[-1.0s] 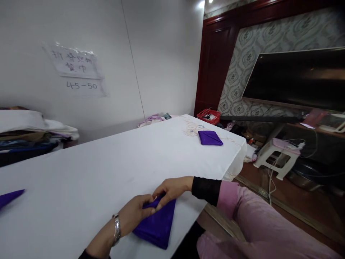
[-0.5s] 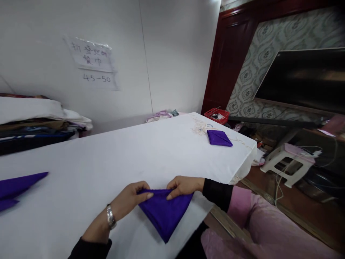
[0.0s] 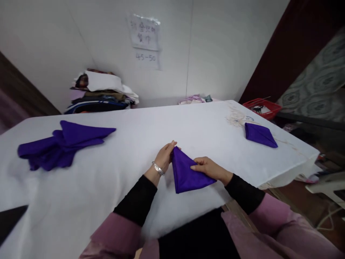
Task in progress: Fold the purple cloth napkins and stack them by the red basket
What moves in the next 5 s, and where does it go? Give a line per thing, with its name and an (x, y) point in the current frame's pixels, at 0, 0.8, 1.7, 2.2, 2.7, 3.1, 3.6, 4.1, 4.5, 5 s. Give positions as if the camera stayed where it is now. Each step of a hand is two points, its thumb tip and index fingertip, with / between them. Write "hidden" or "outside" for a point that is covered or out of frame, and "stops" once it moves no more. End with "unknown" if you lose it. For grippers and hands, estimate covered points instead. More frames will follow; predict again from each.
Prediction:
left hand: (177, 141)/(178, 144) (181, 147)/(180, 148) (180, 149)/(179, 151) (183, 150)/(181, 152) (184, 151)/(182, 151) (184, 150)/(182, 149) (185, 151)/(183, 150) stops
right hand: (192, 168)/(194, 171) (181, 160)/(178, 158) (188, 149)/(183, 148) (188, 150)/(187, 151) (189, 152)/(189, 155) (188, 155)/(188, 157) (187, 155)/(187, 158) (187, 153)/(189, 157) (188, 153)/(189, 156) (188, 152)/(186, 150)

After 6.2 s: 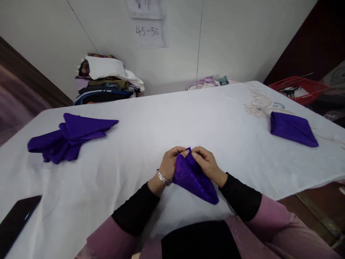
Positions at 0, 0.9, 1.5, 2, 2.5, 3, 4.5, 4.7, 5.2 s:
purple cloth napkin: (194, 179) (193, 178) (195, 179) (193, 179) (193, 179) (195, 180) (168, 161) (168, 166) (167, 158)
left hand: (190, 152)/(188, 153) (182, 152)/(186, 149) (191, 154)/(190, 155) (187, 149)/(192, 144) (186, 150)/(191, 147) (188, 153)/(195, 148) (161, 139)/(160, 128) (161, 138)/(162, 132) (165, 142)/(166, 135)
right hand: (192, 154)/(192, 157) (192, 151)/(193, 153) (192, 152)/(192, 154) (191, 151)/(192, 154) (192, 150)/(192, 153) (192, 151)/(191, 153) (165, 138)/(164, 137) (166, 139)/(163, 139) (170, 134)/(171, 131)

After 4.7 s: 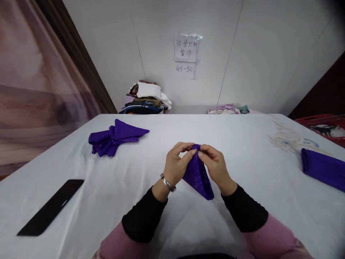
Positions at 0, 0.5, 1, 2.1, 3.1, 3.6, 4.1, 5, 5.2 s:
purple cloth napkin: (198, 176) (196, 170) (201, 153) (203, 152) (198, 166) (195, 169) (183, 155) (197, 149) (200, 165)
left hand: (195, 151)/(196, 146) (199, 154)/(198, 149) (195, 160)/(193, 143) (193, 151)/(186, 156) (200, 159)/(201, 151) (199, 155)/(200, 154) (177, 139)/(177, 140) (180, 155)/(181, 155) (180, 171)/(186, 171)
right hand: (199, 153)/(196, 151) (201, 149)/(202, 147) (215, 138)/(214, 137) (219, 137)/(220, 137) (201, 147)/(202, 146) (198, 151)/(196, 147) (199, 163)/(194, 156) (218, 155)/(217, 155) (224, 174)/(217, 174)

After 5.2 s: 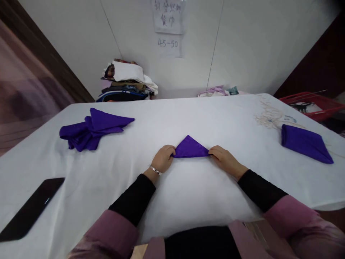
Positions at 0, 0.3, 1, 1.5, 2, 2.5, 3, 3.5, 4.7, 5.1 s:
purple cloth napkin: (190, 149) (190, 150) (190, 152) (192, 155) (206, 168) (222, 182) (229, 181) (227, 163) (205, 163) (204, 166)
left hand: (170, 157)/(176, 156) (174, 160)/(177, 158) (177, 157)/(177, 151) (179, 160)/(175, 158) (190, 170)/(192, 153) (205, 185)/(209, 171) (224, 171)/(218, 170) (208, 149)/(205, 145) (201, 138)/(195, 139) (203, 139)/(198, 142)
right hand: (213, 156)/(207, 156) (211, 157)/(207, 157) (202, 154)/(203, 154) (205, 153)/(206, 151) (216, 170)/(208, 156) (222, 171)/(216, 159) (229, 166)/(222, 156) (233, 149)/(229, 147) (208, 154)/(205, 153) (208, 159)/(205, 155)

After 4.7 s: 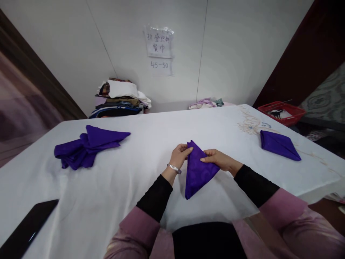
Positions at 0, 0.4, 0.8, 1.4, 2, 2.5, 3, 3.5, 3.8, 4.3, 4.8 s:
purple cloth napkin: (199, 170) (198, 172) (197, 173) (196, 176) (196, 177) (196, 177) (196, 179) (194, 178) (194, 177) (194, 174) (194, 173)
left hand: (194, 148)/(189, 149) (196, 148)/(192, 151) (196, 148)/(193, 151) (197, 149)/(196, 153) (197, 150)/(194, 153) (196, 150)/(195, 152) (196, 150)/(196, 154) (195, 149)/(193, 154) (194, 149)/(192, 153) stops
right hand: (201, 161)/(199, 161) (201, 166)/(198, 163) (201, 166)/(194, 155) (201, 171)/(195, 165) (200, 169)/(194, 166) (200, 170)/(194, 166) (200, 171)/(194, 167) (198, 163)/(192, 162) (196, 157)/(196, 152) stops

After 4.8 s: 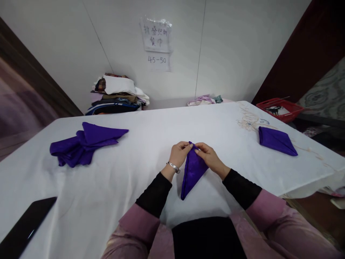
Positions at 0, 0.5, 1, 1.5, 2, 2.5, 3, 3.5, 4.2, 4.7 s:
purple cloth napkin: (193, 169) (193, 169) (191, 171) (191, 171) (196, 153) (192, 158) (193, 162) (193, 162) (193, 163) (196, 163)
left hand: (193, 145)/(192, 147) (193, 144)/(191, 148) (191, 144)/(188, 146) (194, 145)/(191, 141) (194, 152)/(195, 153) (194, 167)/(199, 167) (170, 160)/(175, 156) (169, 161)/(173, 160) (169, 161)/(174, 161) (174, 165)/(180, 159)
right hand: (195, 151)/(193, 148) (195, 150)/(194, 142) (194, 150)/(192, 152) (194, 151)/(193, 153) (200, 143)/(198, 144) (209, 168)/(203, 170) (211, 174)/(203, 174) (211, 175)/(203, 174) (212, 174)/(205, 173) (216, 172)/(209, 171)

